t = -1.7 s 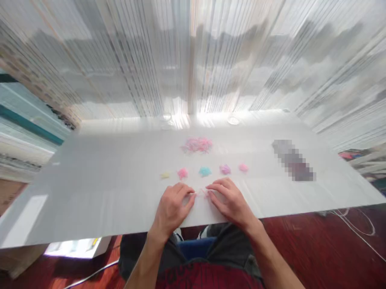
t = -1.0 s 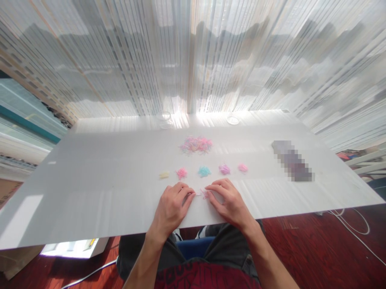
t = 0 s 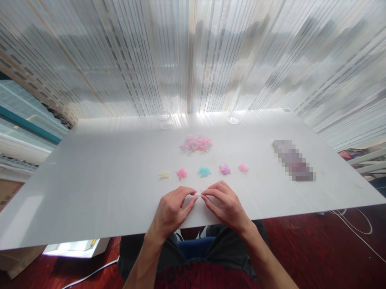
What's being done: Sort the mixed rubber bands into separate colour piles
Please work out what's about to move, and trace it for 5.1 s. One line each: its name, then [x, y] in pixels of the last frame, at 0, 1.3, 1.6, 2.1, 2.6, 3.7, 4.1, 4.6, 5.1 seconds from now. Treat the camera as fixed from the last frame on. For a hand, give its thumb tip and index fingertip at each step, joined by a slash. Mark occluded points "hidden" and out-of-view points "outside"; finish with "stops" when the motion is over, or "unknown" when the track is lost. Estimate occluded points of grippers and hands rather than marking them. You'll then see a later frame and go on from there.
light pink rubber band: [199, 194] [198, 195] [199, 194] [224, 183] [247, 168] hidden hidden hidden hidden
right hand: [205, 196]/[201, 196] [206, 196]/[201, 196] [206, 195]/[202, 195] [227, 182]/[225, 184] [250, 168]/[248, 169] [209, 194]/[205, 190] [214, 192]/[208, 190] [215, 191]/[210, 189] [204, 199]/[200, 193]

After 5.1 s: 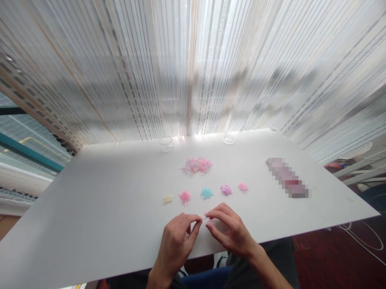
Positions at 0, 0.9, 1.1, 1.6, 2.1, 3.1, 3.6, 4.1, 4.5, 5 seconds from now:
light pink rubber band: [203, 219] [209, 215] [209, 215] [209, 215] [230, 190] hidden hidden hidden hidden hidden
left hand: [199, 222]/[202, 222] [205, 217]/[207, 217] [204, 218]/[207, 218] [204, 218]/[205, 218] [204, 217]/[205, 218] [203, 215]/[205, 216] [206, 218]/[207, 220] stops
right hand: [209, 223]/[205, 217] [214, 216]/[211, 216] [214, 215]/[211, 215] [215, 215]/[213, 217] [232, 189]/[231, 191] [215, 215]/[210, 213] [216, 218]/[212, 218] stops

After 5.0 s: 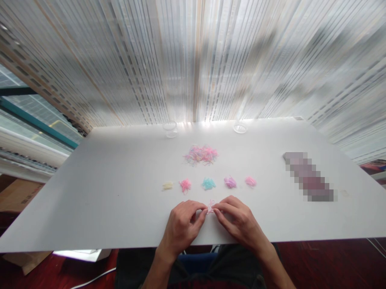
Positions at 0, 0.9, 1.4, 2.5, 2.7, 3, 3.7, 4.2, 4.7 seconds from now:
bright pink rubber band: [210, 210] [210, 209] [210, 209] [211, 208] [211, 209] [210, 209] [183, 189] [185, 186] hidden
left hand: [206, 210]/[207, 212] [205, 210]/[207, 210] [205, 210]/[208, 210] [205, 209]/[206, 209] [205, 209]/[206, 210] [205, 210]/[206, 211] [182, 192]/[183, 191] [182, 187]/[182, 185] [199, 208]/[197, 202]

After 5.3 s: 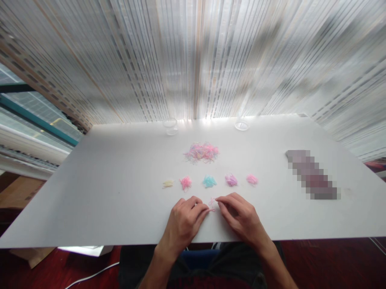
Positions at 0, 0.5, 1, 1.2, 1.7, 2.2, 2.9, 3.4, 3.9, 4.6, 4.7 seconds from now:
bright pink rubber band: [210, 210] [212, 207] [212, 208] [211, 208] [212, 208] [182, 185] hidden hidden hidden hidden hidden
left hand: [206, 209]/[208, 211] [208, 208]/[209, 209] [206, 209]/[209, 210] [206, 208]/[208, 210] [207, 210]/[209, 213] [178, 184]/[180, 185] [195, 201]/[197, 196] [207, 203]/[210, 203] [207, 205]/[210, 206] stops
right hand: [221, 203]/[215, 203] [217, 207]/[213, 209] [217, 208]/[213, 209] [218, 208]/[213, 210] [218, 207]/[214, 211] [219, 207]/[215, 211] [226, 200]/[220, 198] [219, 202]/[217, 199] [217, 205]/[214, 201] stops

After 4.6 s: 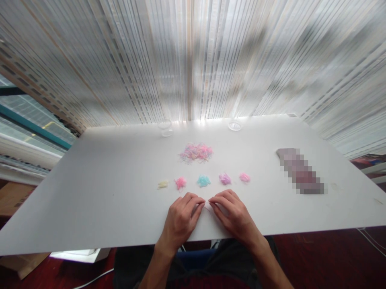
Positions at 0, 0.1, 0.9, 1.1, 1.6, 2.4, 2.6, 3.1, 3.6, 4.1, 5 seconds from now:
light pink rubber band: [207, 201] [208, 202] [207, 204] [207, 204] [207, 205] [208, 205] [208, 203] [250, 179] hidden hidden hidden
right hand: [214, 202]/[208, 203] [213, 204]/[208, 200] [213, 204]/[209, 205] [212, 205]/[208, 206] [212, 204]/[209, 206] [214, 204]/[211, 206] [213, 203]/[210, 204] [253, 177]/[252, 180] [261, 178]/[258, 178] [214, 207]/[210, 204] [214, 203]/[210, 206]

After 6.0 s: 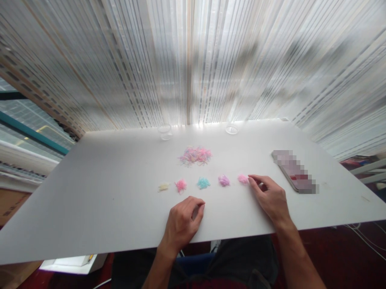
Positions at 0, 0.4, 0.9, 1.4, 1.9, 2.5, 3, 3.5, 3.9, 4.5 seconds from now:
left hand: [201, 206]/[204, 207] [201, 206]/[204, 208] [189, 176]/[192, 175] [203, 159]/[207, 150] [199, 153]/[202, 154] [195, 148]/[197, 150] [195, 149]/[198, 150] [193, 154]/[196, 154] [191, 148]/[195, 150] [194, 150]/[196, 151]
right hand: [249, 178]/[248, 178] [253, 180]/[250, 178] [214, 158]/[211, 160] [222, 157]/[219, 157] [223, 157]/[219, 159] [219, 159]/[216, 162] stops

